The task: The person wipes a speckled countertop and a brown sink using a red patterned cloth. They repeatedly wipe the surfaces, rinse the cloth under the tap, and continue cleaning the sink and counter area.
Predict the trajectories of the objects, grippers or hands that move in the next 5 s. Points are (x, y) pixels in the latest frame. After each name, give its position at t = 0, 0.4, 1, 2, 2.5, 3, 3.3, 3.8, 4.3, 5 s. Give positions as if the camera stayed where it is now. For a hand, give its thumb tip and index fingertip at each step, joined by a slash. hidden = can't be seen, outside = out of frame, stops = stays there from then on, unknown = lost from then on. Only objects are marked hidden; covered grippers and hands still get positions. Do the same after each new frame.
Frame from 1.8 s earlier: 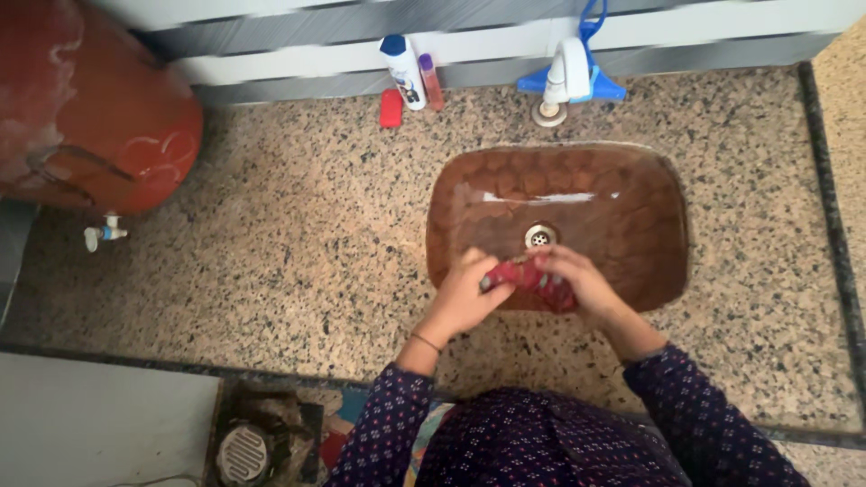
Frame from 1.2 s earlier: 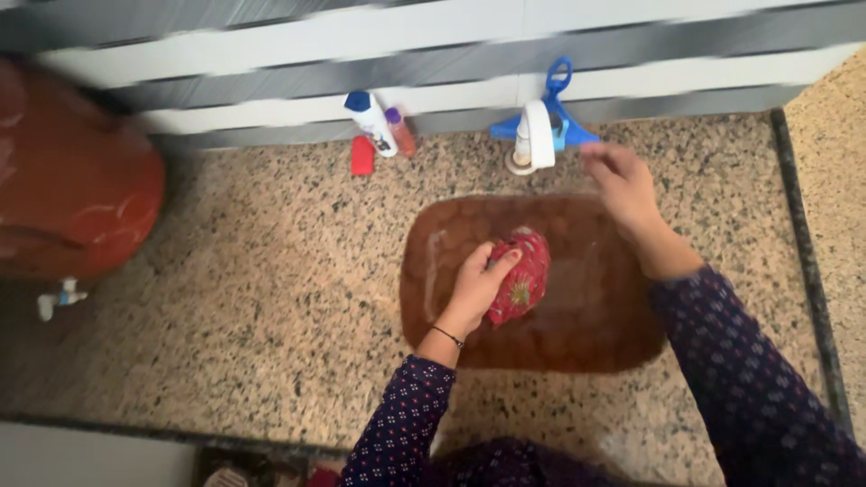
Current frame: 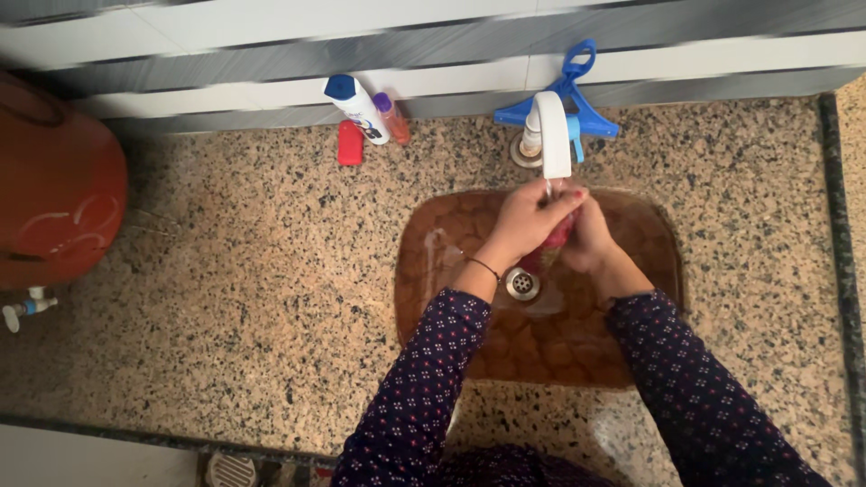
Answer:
red patterned cloth: (552, 237) (518, 219) hidden (537, 228) (569, 231) (556, 248) (547, 241) (528, 256) (529, 290) (508, 370)
light blue tap handle: (575, 134) (575, 134) (575, 134) (575, 134) (575, 134) (579, 130) (586, 111) (575, 125) stops
left hand: (576, 196)/(571, 196) (500, 191)/(522, 197) (571, 192)/(560, 174) (503, 188)/(518, 213) (582, 213)/(567, 204) (568, 266)/(566, 243) (556, 257)/(556, 237) (523, 242)/(512, 236) (516, 286)/(518, 246) (534, 364)/(569, 284)
right hand: (566, 181)/(543, 189) (523, 186)/(514, 183) (572, 195)/(541, 195) (553, 202)/(551, 206) (587, 178)/(593, 172) (574, 140)/(573, 116) (587, 125)/(608, 113) (534, 285)/(543, 243) (525, 295)/(520, 261) (514, 368)/(488, 361)

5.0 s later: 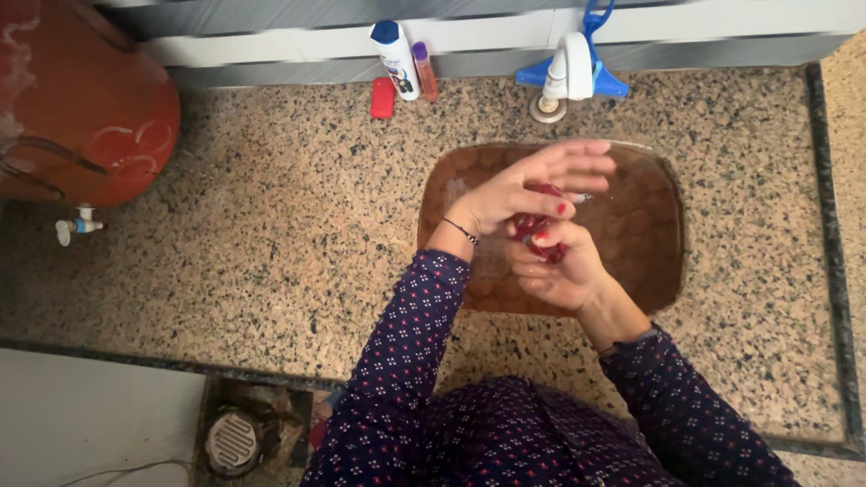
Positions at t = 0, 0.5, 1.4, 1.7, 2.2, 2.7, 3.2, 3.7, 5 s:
red patterned cloth: (541, 230) (540, 232) (538, 238) (541, 242) (544, 241) (547, 240) (538, 244) (520, 236) (541, 256)
left hand: (570, 205)/(601, 145) (590, 196)/(580, 200) (561, 202)/(609, 169) (592, 199)/(597, 201) (567, 200)/(561, 207) (541, 198)/(537, 205) (519, 200)/(521, 222) (515, 229)/(510, 221) (547, 276)/(551, 250)
right hand: (545, 235)/(521, 232) (518, 263)/(521, 234) (534, 244)/(526, 256) (517, 274)/(523, 266) (514, 252)/(518, 240) (508, 259)/(519, 251) (516, 263)/(545, 233) (584, 219)/(577, 216) (583, 250)/(581, 227)

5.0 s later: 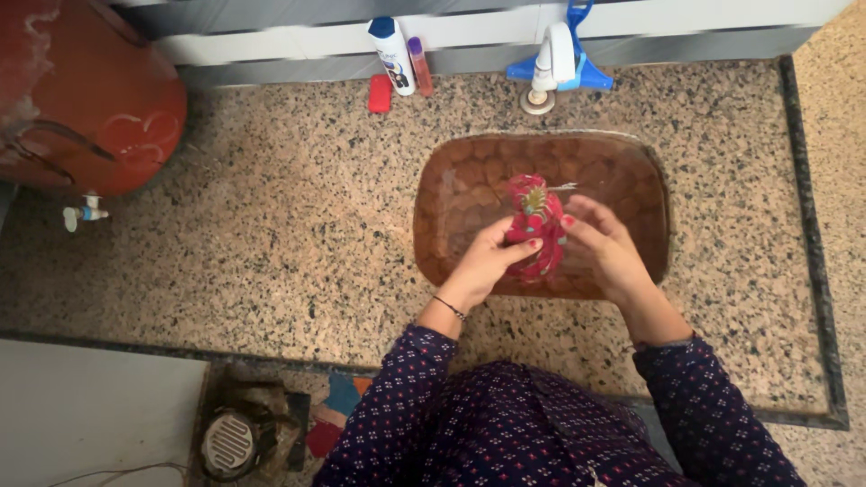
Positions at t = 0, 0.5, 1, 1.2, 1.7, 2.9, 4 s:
red patterned cloth: (534, 227) (534, 255) (602, 274) (659, 274) (634, 318) (762, 135) (779, 192)
left hand: (540, 245)/(544, 222) (523, 247)/(516, 215) (585, 286)/(577, 256) (563, 288)/(559, 268) (573, 288)/(567, 272) (624, 294)/(618, 283) (619, 294)/(611, 285)
right hand: (575, 221)/(572, 202) (582, 240)/(586, 227) (620, 268)/(606, 244) (648, 286)/(646, 253) (597, 367)/(573, 341) (757, 115)/(785, 89) (752, 197)/(766, 162)

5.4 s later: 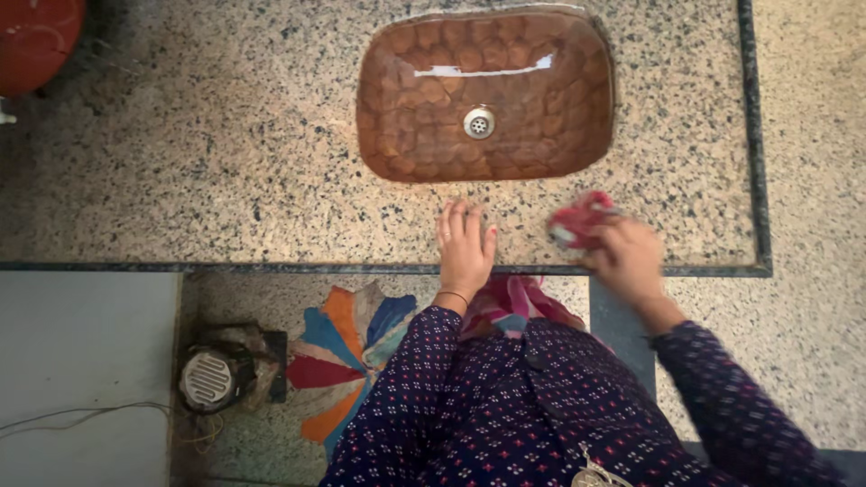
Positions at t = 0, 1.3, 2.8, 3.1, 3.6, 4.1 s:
red patterned cloth: (586, 223) (630, 251) (606, 245) (513, 243) (675, 247) (726, 247)
right hand: (594, 249)/(596, 236) (643, 269)/(634, 237) (597, 264)/(602, 226) (515, 267)/(509, 224) (679, 267)/(669, 232) (726, 253)/(750, 236)

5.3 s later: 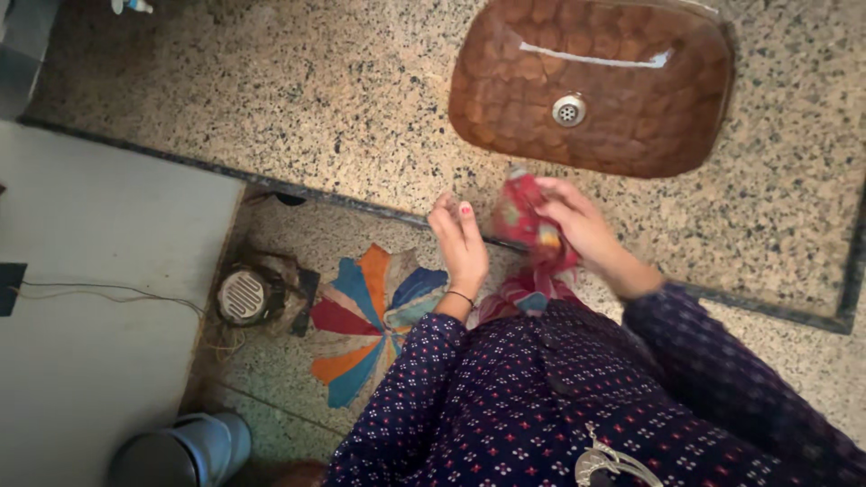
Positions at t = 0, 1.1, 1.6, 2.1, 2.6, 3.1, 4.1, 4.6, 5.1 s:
red patterned cloth: (529, 216) (431, 189) (435, 173) (501, 179) (437, 172) (427, 178) (355, 116) (322, 74) (335, 81)
left hand: (467, 208)/(448, 195) (405, 220)/(399, 218) (424, 209)/(416, 205) (453, 179)/(454, 178) (458, 174)/(434, 157) (479, 158)/(431, 154) (389, 110)/(357, 89) (355, 71)/(329, 48) (362, 83)/(342, 58)
right hand: (544, 208)/(535, 182) (433, 223)/(413, 216) (450, 211)/(431, 198) (502, 188)/(483, 150) (485, 183)/(469, 152) (491, 190)/(481, 156) (434, 148)/(432, 124) (439, 151)/(439, 123) (438, 150)/(440, 125)

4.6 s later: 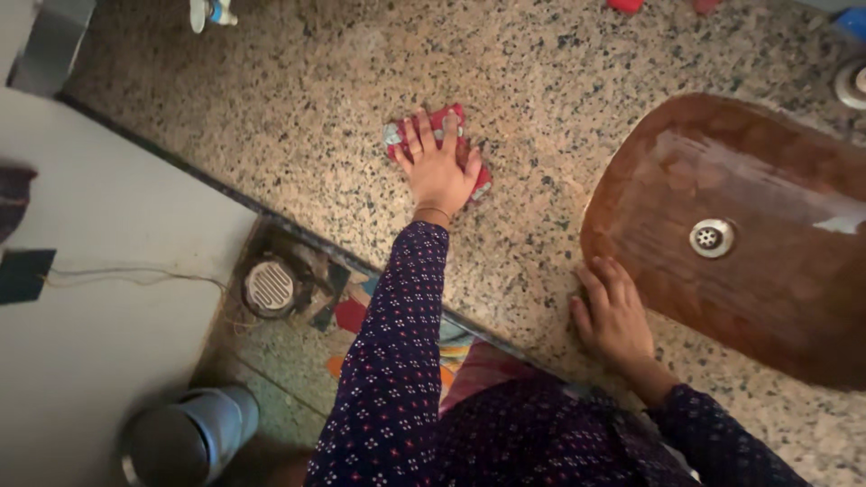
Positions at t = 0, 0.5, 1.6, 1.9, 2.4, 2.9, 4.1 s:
red patterned cloth: (436, 149) (453, 166) (393, 266) (504, 334) (360, 237) (320, 227) (357, 227)
left hand: (478, 154)/(451, 117) (487, 177)/(468, 139) (408, 289)/(400, 277) (517, 367)/(513, 356) (368, 259)/(356, 247) (349, 240)/(307, 230) (376, 231)/(318, 223)
right hand: (575, 301)/(583, 267) (575, 304)/(586, 274) (575, 298)/(587, 269) (569, 298)/(585, 266) (475, 249)/(483, 218) (474, 244)/(482, 217) (468, 235)/(473, 205)

